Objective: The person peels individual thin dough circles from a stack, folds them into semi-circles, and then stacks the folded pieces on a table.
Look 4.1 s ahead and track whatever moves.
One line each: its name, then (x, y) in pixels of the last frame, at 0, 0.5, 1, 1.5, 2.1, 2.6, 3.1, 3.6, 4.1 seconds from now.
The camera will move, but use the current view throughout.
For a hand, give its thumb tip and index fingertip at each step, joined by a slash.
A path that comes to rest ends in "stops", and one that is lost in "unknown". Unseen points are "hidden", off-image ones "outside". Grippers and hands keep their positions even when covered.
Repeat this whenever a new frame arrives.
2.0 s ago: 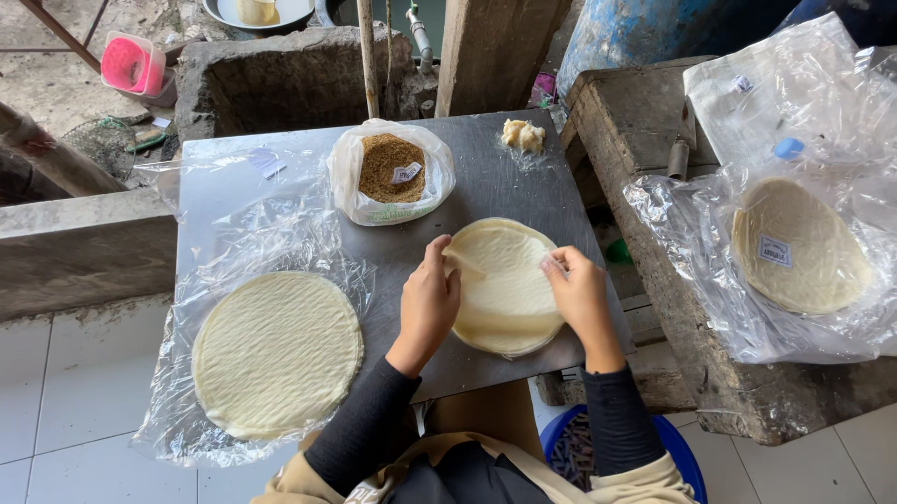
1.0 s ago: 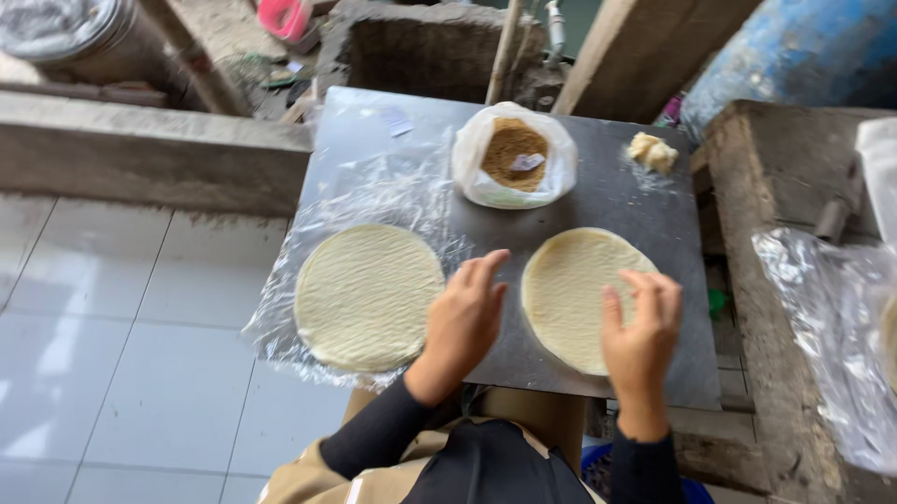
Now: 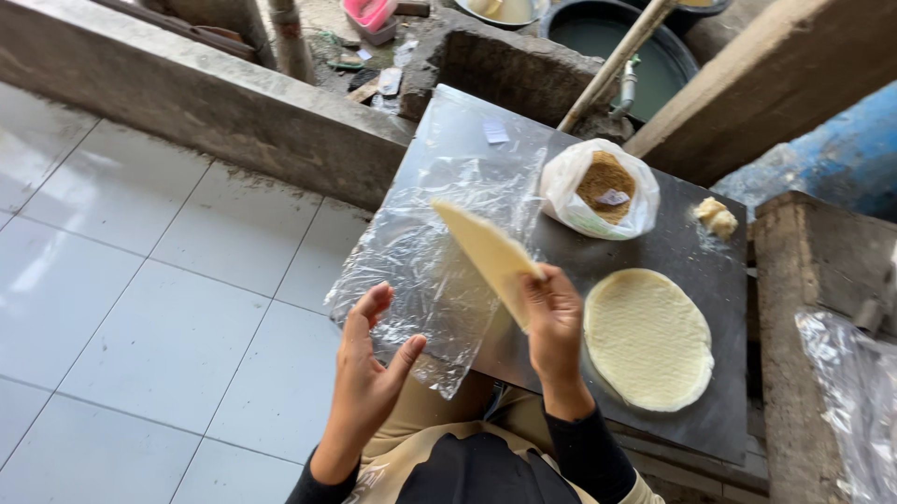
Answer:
stack of thin dough circles: (493, 260) (530, 315) (551, 330) (556, 369) (351, 295) (377, 297) (449, 311) (526, 324) (572, 316)
thin dough circle: hidden hidden hidden hidden (846, 357) (678, 323) (651, 328) (671, 329) (671, 329)
left hand: (427, 342)/(391, 285) (531, 344)/(516, 292) (566, 373)/(550, 315) (551, 362)/(540, 301) (326, 281)/(311, 226) (353, 286)/(329, 234) (448, 296)/(406, 231) (526, 311)/(502, 245) (591, 355)/(545, 267)
right hand: (524, 281)/(514, 276) (540, 380)/(556, 336) (588, 379)/(578, 356) (585, 360)/(576, 353) (844, 329)/(834, 323) (726, 295)/(717, 286) (681, 300)/(685, 305) (674, 310)/(705, 296) (583, 368)/(600, 343)

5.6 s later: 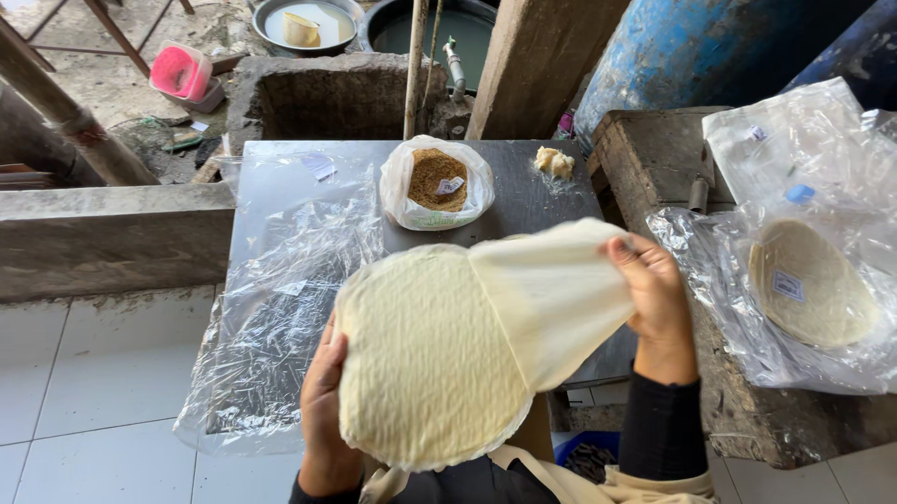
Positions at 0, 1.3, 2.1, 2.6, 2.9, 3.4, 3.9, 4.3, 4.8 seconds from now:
stack of thin dough circles: (428, 358) (334, 358) (324, 362) (368, 361) (380, 363) (443, 325) (457, 327) (460, 327) (465, 334)
left hand: (338, 337)/(355, 292) (273, 351)/(265, 292) (279, 351)/(276, 302) (329, 347)/(323, 302) (358, 350)/(343, 305) (448, 341)/(414, 289) (469, 362)/(436, 300) (458, 367)/(438, 307) (456, 375)/(434, 312)
right hand: (614, 243)/(601, 249) (498, 341)/(504, 309) (550, 302)/(560, 275) (496, 344)/(503, 336) (499, 342)/(503, 343) (493, 375)/(494, 347) (485, 373)/(486, 356) (489, 345)/(485, 338) (491, 330)/(483, 335)

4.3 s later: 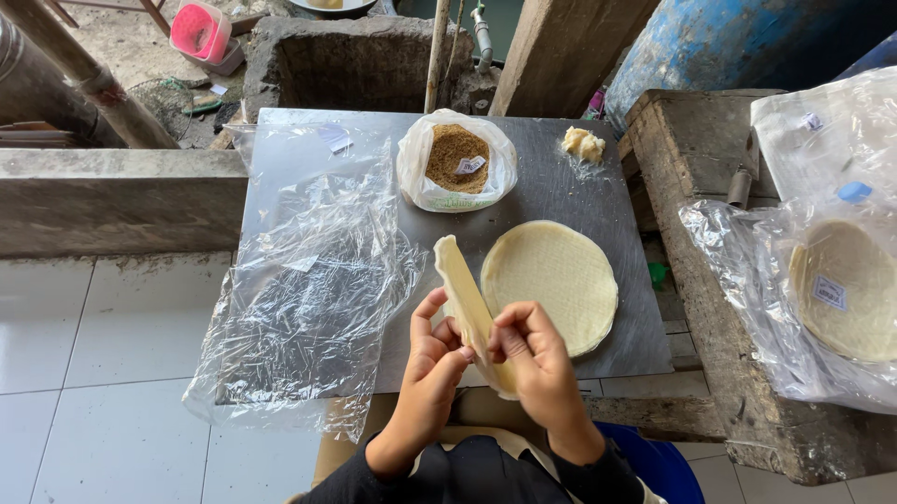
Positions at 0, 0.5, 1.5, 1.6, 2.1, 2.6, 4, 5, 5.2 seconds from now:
stack of thin dough circles: (468, 311) (473, 318) (416, 343) (335, 344) (296, 339) (327, 342) (468, 330) (463, 354) (436, 341)
thin dough circle: hidden (496, 332) (598, 280) (638, 254) (560, 283) (550, 285) (549, 286) hidden hidden
thin dough circle: hidden hidden hidden hidden hidden hidden hidden (554, 307) (600, 281)
left hand: (466, 352)/(447, 289) (463, 360)/(442, 295) (318, 325)/(351, 302) (262, 332)/(300, 301) (222, 345)/(256, 306) (271, 346)/(296, 312) (482, 333)/(472, 299) (413, 325)/(406, 276) (352, 332)/(346, 272)
right hand: (498, 331)/(494, 323) (501, 315)/(492, 320) (687, 209)/(674, 218) (716, 196)/(702, 204) (517, 289)/(523, 281) (497, 312)/(507, 307) (495, 352)/(497, 339) (598, 273)/(593, 283) (680, 229)/(669, 238)

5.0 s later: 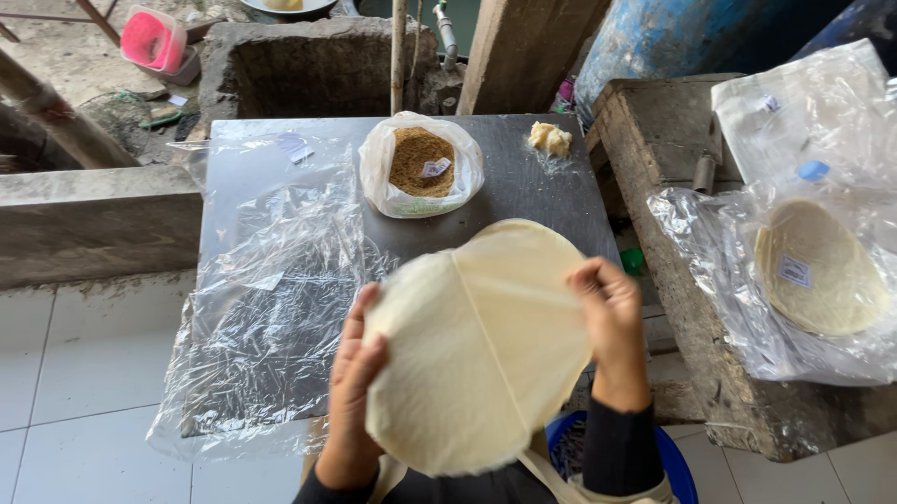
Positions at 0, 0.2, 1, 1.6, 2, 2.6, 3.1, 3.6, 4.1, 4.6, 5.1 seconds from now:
stack of thin dough circles: (437, 367) (408, 356) (292, 368) (458, 326) (450, 334) (467, 341) (446, 331) (466, 350) (260, 363) (242, 383) (269, 379)
thin dough circle: (530, 311) (575, 282) (522, 288) (527, 286) (527, 286) (527, 286) (527, 286) (527, 286) (527, 286) hidden hidden
thin dough circle: hidden hidden hidden hidden hidden hidden hidden (537, 321) (635, 255) (531, 286) (530, 284)
left hand: (384, 341)/(376, 290) (318, 353)/(312, 290) (270, 382)/(236, 318) (459, 353)/(423, 289) (466, 356)/(424, 290) (465, 357)/(425, 291) (443, 339)/(431, 302) (401, 317)/(412, 279) (198, 365)/(233, 318) (157, 394)/(182, 339) (189, 376)/(207, 328)
right hand: (570, 275)/(567, 286) (649, 227)/(640, 237) (486, 316)/(489, 303) (472, 383)/(476, 338) (484, 396)/(472, 346) (486, 339)/(478, 340) (471, 346)/(464, 340) (581, 278)/(574, 292) (720, 208)/(704, 207) (488, 293)/(494, 289) (475, 312)/(482, 300)

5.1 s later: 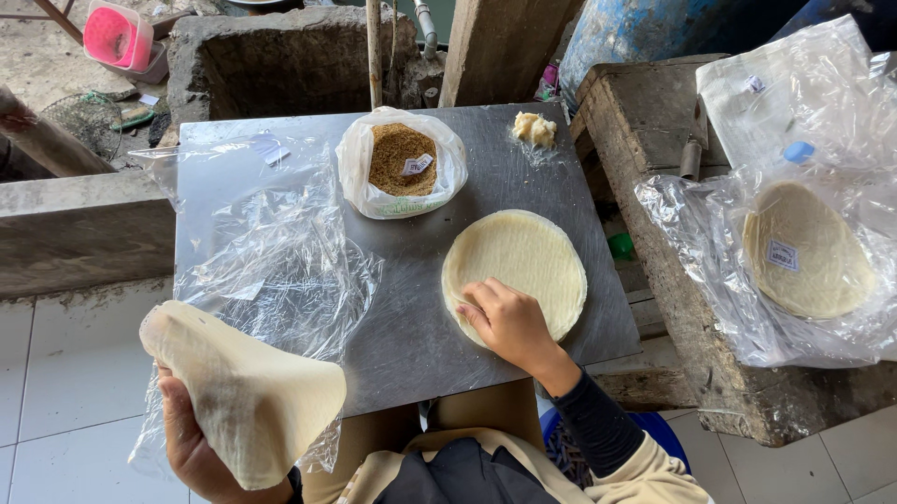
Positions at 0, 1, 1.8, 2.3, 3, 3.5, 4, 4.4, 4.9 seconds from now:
stack of thin dough circles: (245, 392) (273, 393) (575, 278) (508, 281) stops
crinkled clear plastic bag: (252, 294) (252, 294) (252, 294) (252, 294) (252, 294) (252, 294) (264, 302) (216, 315) (451, 346)
left hand: (161, 393)/(180, 341) (206, 375)/(228, 336) (529, 261)/(535, 215) (466, 247)/(464, 223) (474, 247)/(463, 213) (375, 291)/(341, 257) (184, 303)/(132, 283) (109, 337)/(85, 323) (502, 375)/(519, 335)
right hand: (459, 308)/(466, 296) (462, 328)/(468, 320) (612, 266)/(608, 260) (542, 240)/(552, 239) (539, 241)/(560, 232) (394, 355)/(389, 321) (338, 304)/(337, 277) (388, 317)/(400, 278) (458, 417)/(444, 366)

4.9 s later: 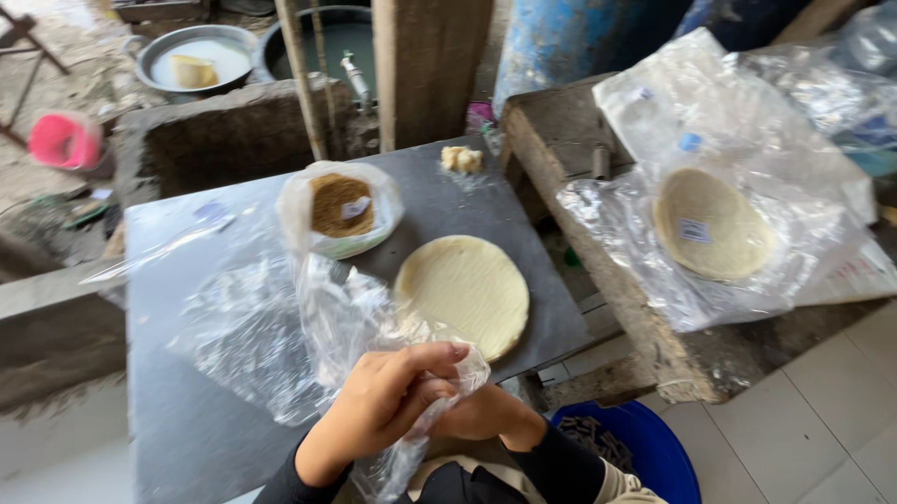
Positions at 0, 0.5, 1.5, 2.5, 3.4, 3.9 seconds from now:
crinkled clear plastic bag: (385, 364) (852, 306) outside (888, 168) hidden hidden
labelled plastic pack of dough circles: (712, 225) (712, 225) (686, 219) (747, 163) (713, 233) (713, 233)
left hand: (445, 385)/(451, 344) (602, 262)/(635, 236) (675, 251)/(696, 242) (700, 196)/(740, 174) (376, 259)/(381, 221) (325, 407)/(310, 365)
right hand: (422, 438)/(402, 390) (896, 337)/outside (884, 376)/outside (710, 248)/(733, 229) (566, 235)/(564, 222) (591, 167)/(618, 137)

